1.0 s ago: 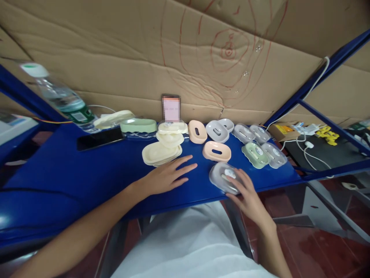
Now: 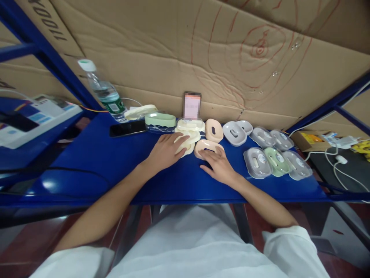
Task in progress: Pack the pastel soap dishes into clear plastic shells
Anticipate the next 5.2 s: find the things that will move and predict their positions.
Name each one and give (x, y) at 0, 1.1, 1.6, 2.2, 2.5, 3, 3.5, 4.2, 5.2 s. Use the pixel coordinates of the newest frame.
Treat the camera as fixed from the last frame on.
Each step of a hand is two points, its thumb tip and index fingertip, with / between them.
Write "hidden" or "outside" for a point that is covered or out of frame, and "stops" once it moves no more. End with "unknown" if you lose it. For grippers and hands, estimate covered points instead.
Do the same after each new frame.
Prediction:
peach slotted soap dish: (209, 150) (200, 167) (199, 167) (201, 167) (201, 167) (202, 166) (204, 171) (177, 176) (203, 176)
clear plastic shell lid: hidden hidden (151, 114) (215, 152) (208, 159) (218, 148) (217, 151) hidden (218, 153)
cream soap dish tray: (190, 135) (190, 135) (190, 135) (190, 135) (190, 135) (190, 135) (190, 135) (213, 156) (203, 179)
cream soap dish tray: (140, 111) (147, 114) (145, 117) (143, 122) stops
left hand: (186, 147)/(189, 137) (149, 124)/(149, 115) (148, 119)/(148, 113) (191, 156)/(197, 149) (190, 158)/(198, 156) (196, 165)/(200, 156) (201, 188)/(204, 175) (167, 192)/(171, 187) (197, 194)/(205, 188)
right hand: (201, 165)/(197, 153) (196, 182)/(188, 177) (195, 182)/(188, 177) (218, 162)/(231, 136) (213, 162)/(205, 153) (229, 150)/(219, 142) (222, 153)/(211, 145) (230, 164)/(223, 160) (212, 194)/(206, 181)

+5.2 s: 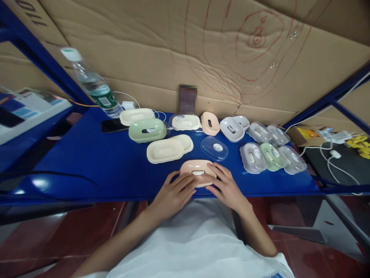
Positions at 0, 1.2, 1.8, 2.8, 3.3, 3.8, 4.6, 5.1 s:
peach slotted soap dish: (198, 172) (198, 174) (198, 175) (194, 176) (197, 173) (200, 180) (276, 136) (279, 139)
clear plastic shell lid: (214, 148) (214, 148) (205, 150) (197, 174) (199, 170) (202, 179) (277, 134) (280, 137)
left hand: (192, 190)/(200, 183) (193, 192)/(198, 185) (192, 190)/(198, 186) (192, 189)/(189, 165) (191, 186)/(189, 166) (191, 190)/(193, 169) (191, 191)/(196, 185) (165, 166)/(166, 152)
right hand: (208, 189)/(201, 177) (193, 122)/(190, 111) (192, 151)/(187, 141) (207, 192)/(193, 183) (202, 187)/(197, 169) (206, 194)/(203, 171) (273, 141)/(287, 134) (190, 160)/(185, 148)

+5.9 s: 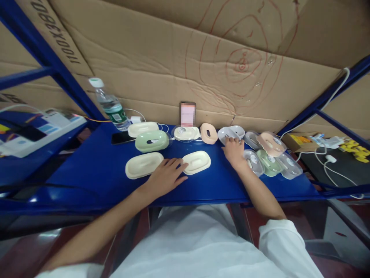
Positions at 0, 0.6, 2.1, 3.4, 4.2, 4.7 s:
cream soap dish tray: (196, 162) (193, 167) hidden hidden hidden (231, 140)
grey slotted soap dish: (229, 135) (191, 158) (201, 155) (206, 157) (201, 153) (234, 132)
clear plastic shell lid: (181, 132) (181, 132) (201, 152) (205, 154) (201, 151) (235, 130)
left hand: (184, 175)/(186, 167) (184, 167)/(187, 147) (197, 162)/(202, 155) (193, 160)/(198, 149) (193, 159)/(196, 150) (190, 155)/(190, 149)
right hand: (224, 145)/(225, 140) (199, 169)/(193, 164) (206, 164)/(204, 148) (212, 160)/(209, 150) (204, 166)/(204, 149) (237, 138)/(241, 127)

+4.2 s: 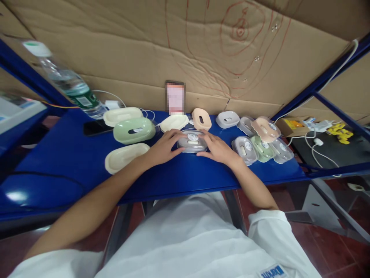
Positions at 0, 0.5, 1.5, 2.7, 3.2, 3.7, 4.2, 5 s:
cream soap dish tray: hidden (225, 126) (216, 139) (200, 162) hidden hidden hidden hidden
grey slotted soap dish: (192, 142) (229, 117) (222, 125) (198, 150) (193, 152) (189, 157) (191, 157) (191, 151)
clear plastic shell lid: (192, 139) (230, 115) (222, 123) (197, 146) (192, 150) (189, 154) (192, 154) (191, 149)
peach slotted soap dish: (201, 119) (201, 119) (201, 119) (201, 119) (201, 119) (195, 132) (189, 138) (179, 133)
left hand: (184, 148)/(187, 138) (180, 144)/(181, 137) (187, 153)/(191, 148) (196, 162)/(197, 153) (190, 163)/(196, 142) (185, 145)/(190, 135) (186, 146)/(185, 136) (179, 133)/(179, 130)
right hand: (197, 155)/(196, 137) (232, 124)/(236, 112) (217, 136)/(225, 121) (195, 159)/(200, 137) (200, 164)/(194, 140) (196, 169)/(190, 148) (199, 170)/(193, 149) (198, 162)/(191, 144)

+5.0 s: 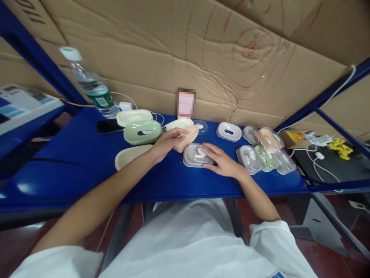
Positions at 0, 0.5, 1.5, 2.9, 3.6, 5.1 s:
grey slotted soap dish: (198, 156) (196, 157) (196, 164) (86, 143) (80, 154) (80, 154)
clear plastic shell lid: (199, 154) (196, 155) (196, 162) (84, 140) (77, 151) (77, 151)
peach slotted soap dish: (186, 137) (190, 135) (193, 139) hidden (190, 150) (187, 156)
green slotted soap dish: (143, 132) (143, 132) (143, 132) (143, 132) (143, 132) (149, 136)
right hand: (204, 167)/(198, 149) (201, 168)/(189, 159) (202, 177)/(192, 165) (112, 154)/(81, 133) (168, 167)/(159, 157) (193, 168)/(183, 159)

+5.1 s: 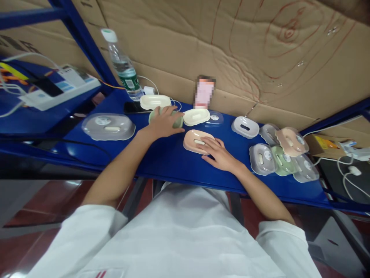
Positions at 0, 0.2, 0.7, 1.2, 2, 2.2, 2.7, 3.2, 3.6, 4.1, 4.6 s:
peach slotted soap dish: (199, 142) (199, 141) (199, 142) (199, 141) (200, 142) (202, 142) (199, 141) (200, 146) (155, 155) (160, 135) (144, 126)
green slotted soap dish: (166, 119) (164, 120) (162, 107) (156, 125) (156, 125) (156, 125) (156, 125) (156, 125) (159, 126) (197, 137) (207, 139)
clear plastic shell lid: hidden hidden (172, 121) (180, 127) (190, 129) (199, 137) (200, 138) (199, 144) (153, 153) (159, 132) (144, 124)
left hand: (183, 128)/(183, 114) (178, 133)/(181, 111) (171, 113)/(170, 97) (183, 132)/(185, 122) (191, 133)/(194, 129) (198, 143)/(202, 139) (192, 132)/(195, 129) (194, 156)/(198, 138) (155, 166)/(145, 145) (161, 145)/(149, 131) (181, 116)/(176, 106)
right hand: (203, 157)/(195, 146) (202, 157)/(195, 146) (205, 152)/(203, 134) (203, 155)/(200, 141) (205, 155)/(202, 138) (205, 154)/(205, 132) (205, 153)/(204, 139) (212, 153)/(205, 139) (176, 142)/(170, 130) (200, 151)/(200, 146) (206, 151)/(206, 146)

